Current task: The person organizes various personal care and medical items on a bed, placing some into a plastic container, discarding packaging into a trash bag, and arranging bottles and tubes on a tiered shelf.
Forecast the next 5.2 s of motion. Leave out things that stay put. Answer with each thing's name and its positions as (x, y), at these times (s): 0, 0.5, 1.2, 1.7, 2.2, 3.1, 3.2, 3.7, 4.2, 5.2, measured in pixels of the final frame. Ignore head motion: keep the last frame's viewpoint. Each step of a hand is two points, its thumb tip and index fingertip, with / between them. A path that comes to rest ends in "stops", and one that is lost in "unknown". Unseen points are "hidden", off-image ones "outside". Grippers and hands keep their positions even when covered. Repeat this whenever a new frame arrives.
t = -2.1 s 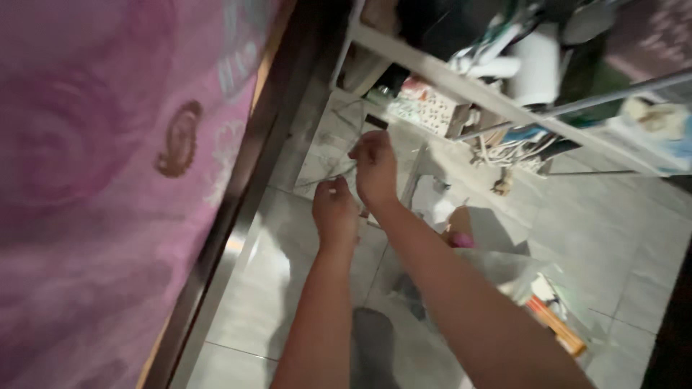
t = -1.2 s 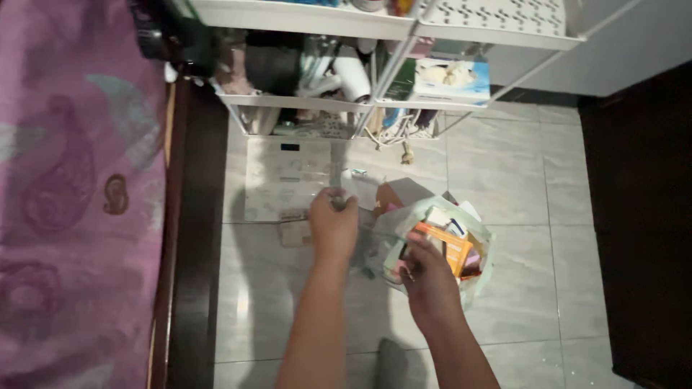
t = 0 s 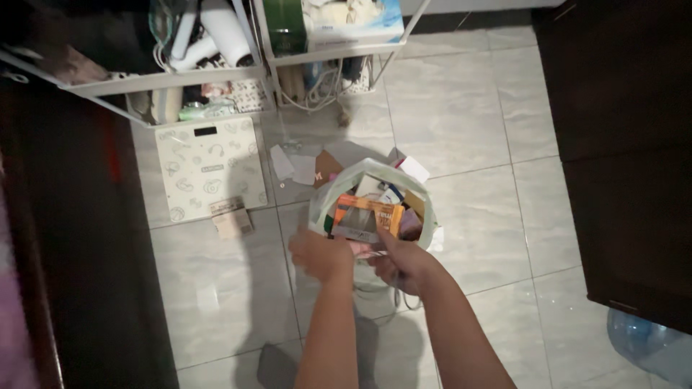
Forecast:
thin gray cord: (384, 283) (359, 263) (360, 270) (361, 276) hidden hidden hidden hidden hidden hidden
pale green plastic trash bag: (371, 219) (366, 222) (364, 216) (373, 219) (283, 253) (283, 253) (283, 253) (283, 253) (283, 253) hidden
orange windowed cardboard box: (367, 219) (379, 205) (378, 197) (381, 184) (280, 250) (280, 250) (280, 250) (280, 250) hidden hidden
left hand: (337, 235)/(300, 226) (333, 251)/(313, 239) (312, 231)/(310, 233) (318, 224)/(310, 224) (350, 198)/(342, 196) unknown
right hand: (383, 231)/(372, 250) (378, 207)/(390, 197) (326, 239)/(323, 229) (334, 238)/(341, 216) (354, 204)/(357, 193) unknown

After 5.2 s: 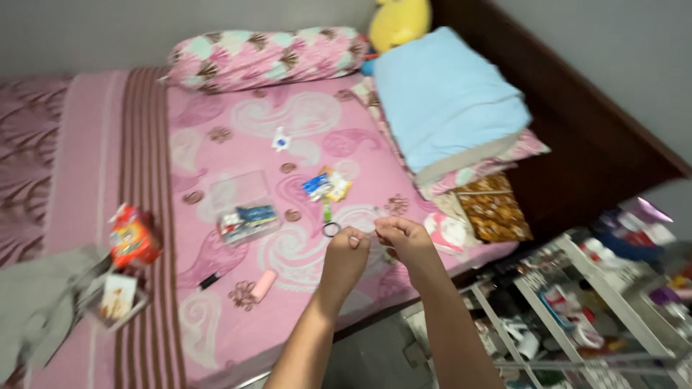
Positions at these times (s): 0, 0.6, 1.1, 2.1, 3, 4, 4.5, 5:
white Nivea spout sachet: (281, 139) (281, 139) (281, 139) (281, 139) (281, 139) (273, 144) (273, 129) (277, 116)
left hand: (366, 237)/(364, 241) (249, 213)/(250, 215) (181, 220)/(183, 221) (81, 266)/(87, 267) (250, 165)/(251, 168) (271, 157)/(272, 159) (277, 139)/(275, 141) (282, 127)/(283, 122)
right hand: (381, 227)/(377, 226) (257, 192)/(251, 192) (168, 205)/(160, 206) (105, 237)/(101, 239) (255, 160)/(253, 162) (274, 153)/(273, 158) (285, 144)/(286, 143) (294, 131)/(293, 131)

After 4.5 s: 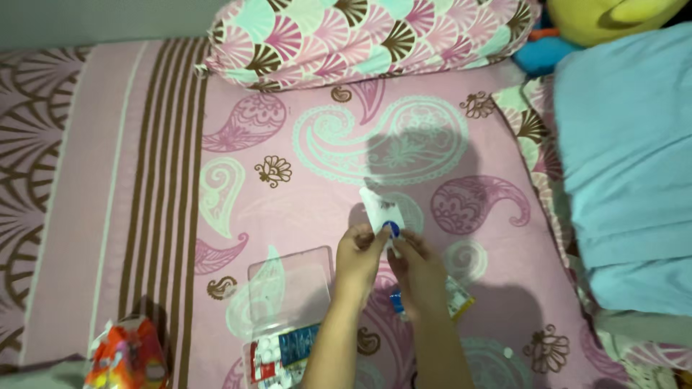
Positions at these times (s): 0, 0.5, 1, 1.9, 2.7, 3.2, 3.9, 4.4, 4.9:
white Nivea spout sachet: (382, 215) (405, 274) outside outside hidden hidden hidden hidden hidden
left hand: (385, 233)/(380, 229) (437, 367)/(442, 342) outside unknown
right hand: (400, 243)/(401, 232) outside/(458, 350) outside unknown

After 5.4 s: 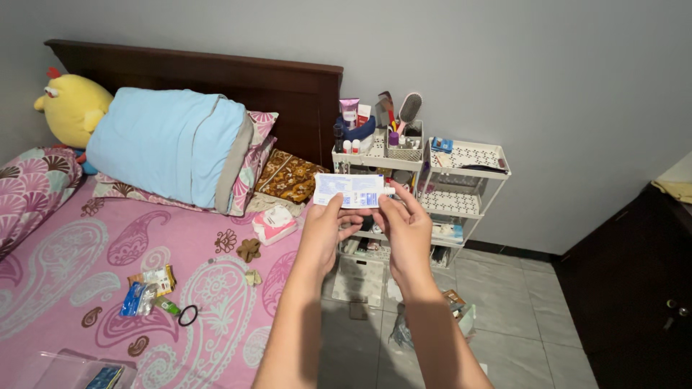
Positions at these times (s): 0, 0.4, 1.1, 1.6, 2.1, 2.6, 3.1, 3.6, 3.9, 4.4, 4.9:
white Nivea spout sachet: (349, 190) (351, 194) (356, 192) (361, 195) (375, 211) (357, 199) (362, 198) (372, 195) (379, 198) (425, 192) (448, 191)
left hand: (339, 194)/(355, 197) (336, 195)/(348, 195) (344, 199)/(351, 199) (353, 203)/(339, 191) (372, 223)/(375, 204) (352, 198)/(356, 193) (354, 199)/(355, 195) (359, 194)/(365, 196) (369, 196)/(374, 198) (412, 196)/(394, 184) (422, 181)/(423, 180)
right hand: (384, 200)/(391, 183) (385, 203)/(392, 188) (388, 203)/(396, 188) (393, 201)/(398, 189) (384, 204)/(391, 194) (389, 202)/(401, 193) (383, 211)/(378, 213) (398, 207)/(392, 207) (404, 210)/(397, 212) (416, 213)/(414, 217) (440, 195)/(429, 198)

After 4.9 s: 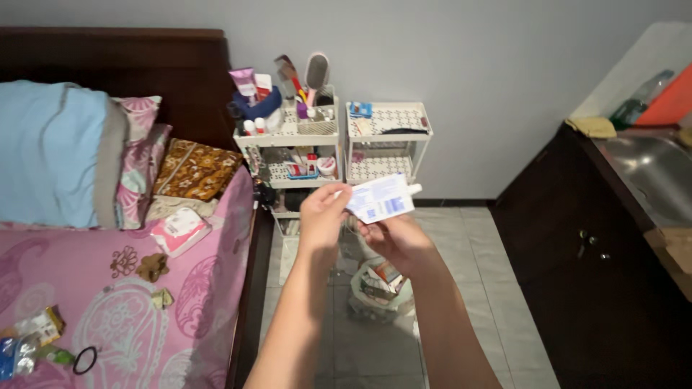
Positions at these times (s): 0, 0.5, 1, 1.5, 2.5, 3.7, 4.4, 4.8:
white Nivea spout sachet: (381, 199) (390, 142) (414, 127) (423, 151) (420, 229) (423, 245) (416, 235) (416, 235)
left hand: (348, 190)/(350, 188) (372, 167)/(371, 168) (405, 178)/(400, 172) (414, 192)/(410, 190) (417, 260)/(410, 255) (418, 272)/(412, 273) (419, 253)/(414, 252) (418, 228)/(417, 231)
right hand: (371, 205)/(359, 209) (401, 168)/(396, 170) (429, 171)/(427, 172) (437, 187)/(435, 187) (429, 263)/(429, 264) (429, 279)/(436, 278) (435, 261)/(440, 261) (427, 232)/(426, 231)

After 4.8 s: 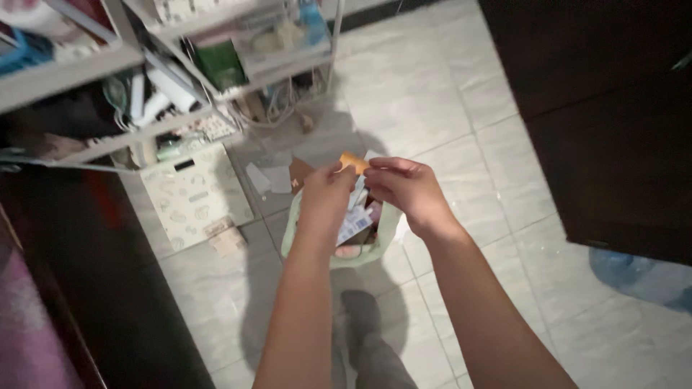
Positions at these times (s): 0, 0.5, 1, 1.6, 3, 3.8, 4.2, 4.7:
left hand: (350, 168)/(345, 165) (359, 134)/(353, 130) unknown
right hand: (375, 174)/(370, 166) (413, 120)/(378, 107) unknown

